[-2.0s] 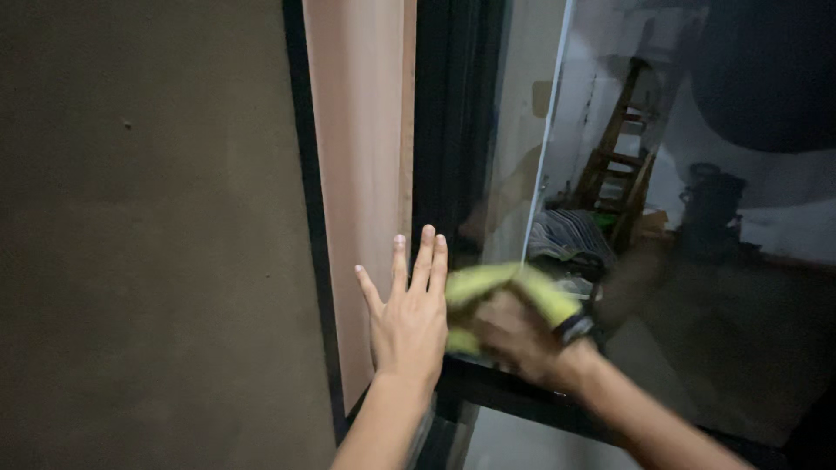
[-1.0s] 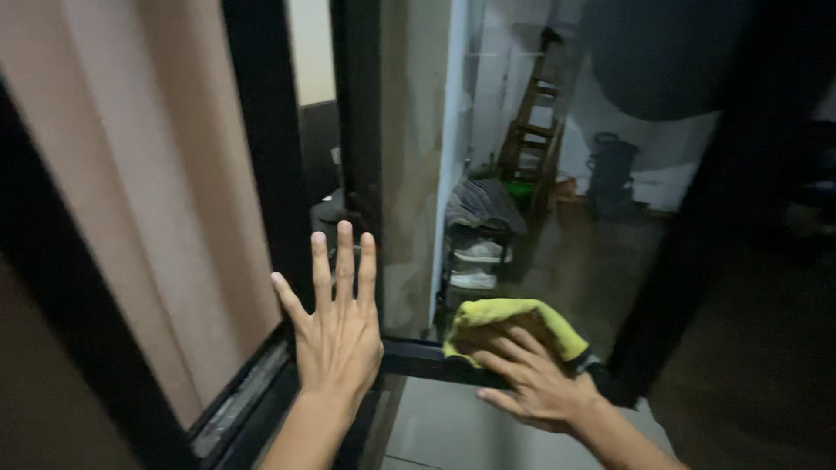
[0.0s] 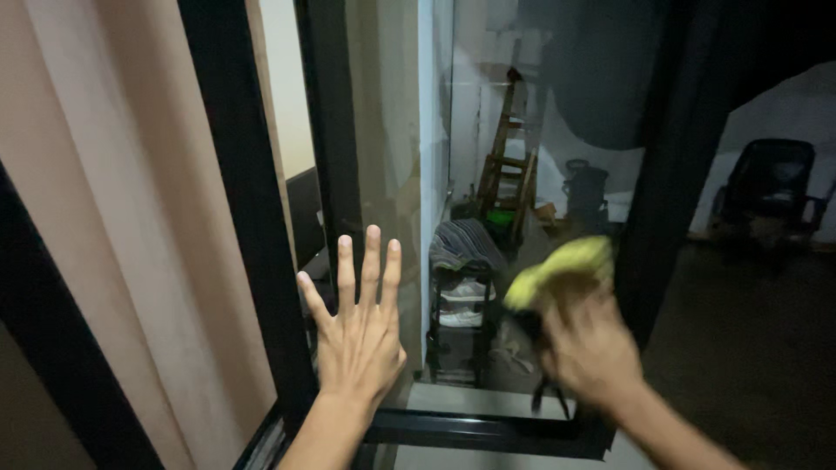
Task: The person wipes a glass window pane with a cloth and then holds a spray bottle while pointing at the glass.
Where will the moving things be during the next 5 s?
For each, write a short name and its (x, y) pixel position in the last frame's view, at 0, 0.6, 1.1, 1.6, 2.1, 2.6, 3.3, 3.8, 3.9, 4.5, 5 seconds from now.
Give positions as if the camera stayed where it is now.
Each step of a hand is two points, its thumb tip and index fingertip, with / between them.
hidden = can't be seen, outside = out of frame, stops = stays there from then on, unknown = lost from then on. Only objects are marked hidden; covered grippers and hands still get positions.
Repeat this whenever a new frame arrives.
yellow-green cleaning cloth: (564, 281) (556, 225) (557, 231) (536, 325) (527, 349) (531, 344) (542, 361) (482, 337) (501, 355) (469, 354) (418, 281)
left hand: (379, 335)/(395, 239) (376, 335)/(400, 256) (374, 335)/(392, 255) (379, 337)/(395, 258) (375, 333)/(404, 265) (363, 332)/(384, 252) (336, 327)/(347, 247) (339, 323)/(350, 254) (334, 322)/(346, 251) (337, 322)/(353, 253) (325, 329)/(345, 254)
right hand: (553, 351)/(555, 303) (525, 290)/(532, 235) (543, 292)/(531, 251) (557, 367)/(529, 347) (559, 375)/(512, 362) (556, 392)/(517, 359) (583, 397)/(534, 373) (513, 379)/(482, 349) (532, 401)/(493, 371) (487, 397)/(466, 366) (434, 321)/(407, 307)

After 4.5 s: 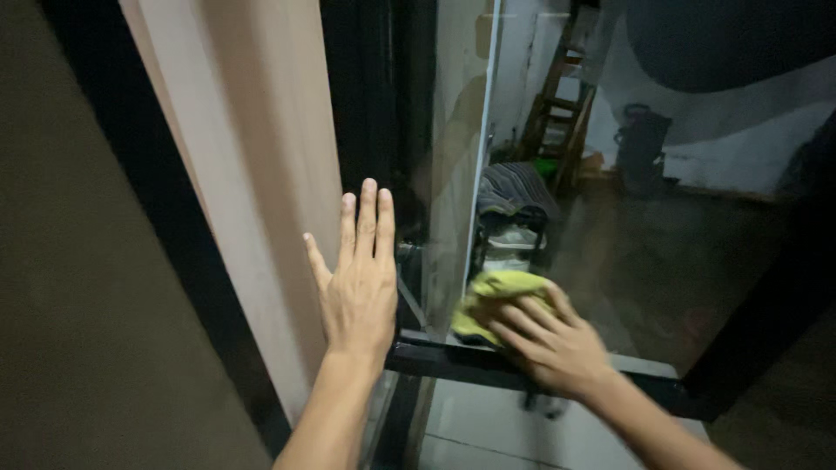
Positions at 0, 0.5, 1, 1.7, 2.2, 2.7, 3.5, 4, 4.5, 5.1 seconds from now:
yellow-green cleaning cloth: (499, 307) (451, 227) (455, 134) (437, 171) (430, 314) (509, 328) (593, 290) (655, 147) (626, 193) (555, 244)
left hand: (364, 263)/(383, 191) (352, 268)/(374, 192) (346, 267)/(357, 199) (355, 257)/(359, 186) (363, 257)/(363, 183) (368, 300)/(383, 211) (441, 268)/(464, 173) (438, 210)/(460, 101) (425, 212)/(442, 109) (421, 210)/(441, 104)
right hand: (514, 350)/(494, 318) (465, 270)/(437, 253) (436, 211)/(425, 137) (429, 244)/(410, 195) (442, 356)/(405, 333) (532, 365)/(491, 346) (609, 338)/(581, 300) (637, 209)/(633, 156) (625, 252)/(598, 204) (560, 293)/(543, 258)

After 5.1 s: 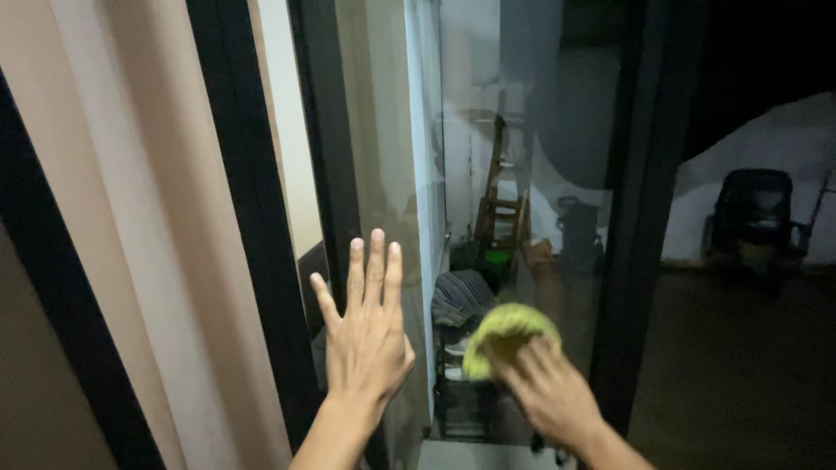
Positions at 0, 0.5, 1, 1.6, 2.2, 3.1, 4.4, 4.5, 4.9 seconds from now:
yellow-green cleaning cloth: (509, 339) (544, 331) (532, 311) (541, 231) (523, 238) (447, 255) (385, 331) (388, 348) (399, 445)
left hand: (383, 329)/(392, 241) (387, 313)/(394, 228) (373, 325)/(380, 239) (364, 339)/(371, 257) (328, 377)/(333, 294) (331, 385)/(337, 299) (334, 379)/(327, 317) (332, 385)/(327, 322) (332, 399)/(324, 337)
right hand: (523, 387)/(501, 355) (551, 384)/(520, 336) (540, 369)/(507, 328) (523, 291)/(508, 236) (512, 302)/(494, 256) (451, 317)/(428, 285) (394, 384)/(367, 356) (391, 403)/(370, 379) outside

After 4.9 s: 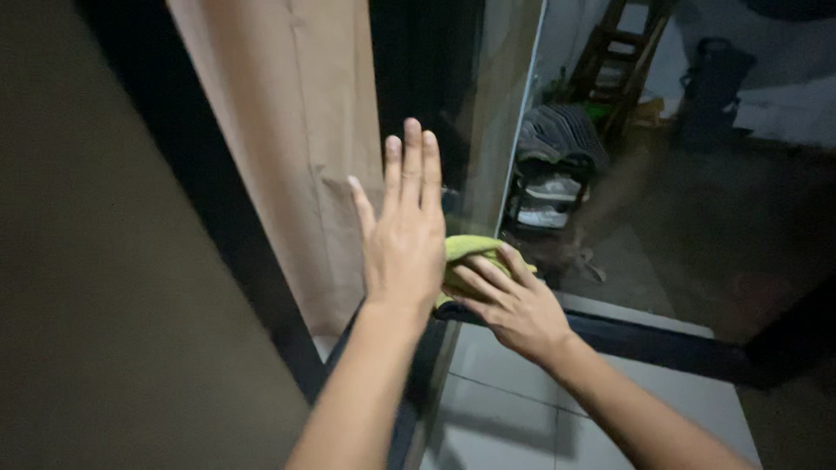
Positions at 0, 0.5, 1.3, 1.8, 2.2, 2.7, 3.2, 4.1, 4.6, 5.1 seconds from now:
yellow-green cleaning cloth: (478, 269) (553, 285) (680, 212) outside (616, 176) (736, 6) (673, 31) outside outside (680, 129)
left hand: (426, 207)/(427, 131) (427, 278)/(431, 195) (511, 237)/(534, 108) (541, 100)/outside (506, 84)/outside (492, 97)/outside (485, 108)/outside (503, 46)/outside outside (579, 14)/outside
right hand: (490, 310)/(454, 288) (571, 329)/(525, 302) (658, 266)/(661, 210) (745, 84)/outside (595, 241)/(590, 197) (662, 109)/(686, 34) (625, 131)/(617, 61) (596, 51)/outside outside (604, 183)/(658, 123)

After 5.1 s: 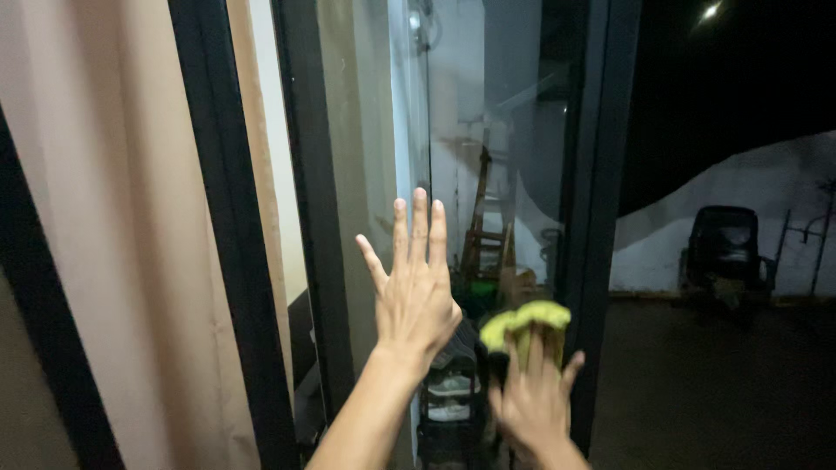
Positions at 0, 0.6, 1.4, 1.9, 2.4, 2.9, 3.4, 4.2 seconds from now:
yellow-green cleaning cloth: (528, 334) (540, 242) (567, 441) (438, 446) (437, 461) (526, 455) (554, 452) (404, 452)
left hand: (428, 293)/(432, 203) (432, 306)/(434, 225) (402, 441)/(410, 359) (361, 452)/(353, 368) outside/(325, 388) outside/(382, 411) outside/(388, 415) outside/(323, 409)
right hand: (493, 384)/(512, 331) (503, 285)/(528, 245) outside/(556, 442) outside/(417, 469) outside outside outside/(531, 469) outside/(376, 469)

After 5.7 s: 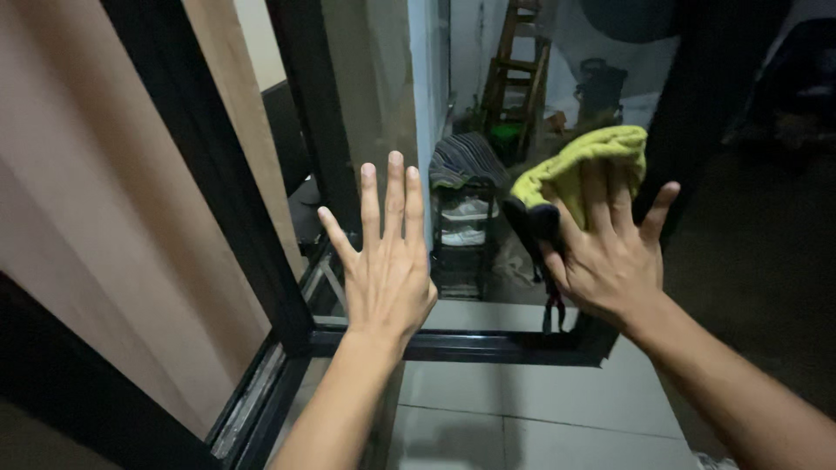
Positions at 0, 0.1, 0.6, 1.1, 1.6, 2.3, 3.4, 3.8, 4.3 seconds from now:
yellow-green cleaning cloth: (583, 179) (575, 196) (597, 182) (567, 269) (467, 285) (416, 191) outside outside outside
left hand: (401, 269)/(409, 171) (394, 274)/(402, 177) (375, 297)/(385, 205) (366, 321)/(367, 235) (353, 338)/(338, 242) (356, 193)/(315, 81) outside outside outside
right hand: (544, 246)/(555, 188) (549, 275)/(558, 222) (556, 257)/(552, 204) (581, 332)/(551, 296) (489, 322)/(446, 308) (436, 245)/(391, 230) outside outside outside

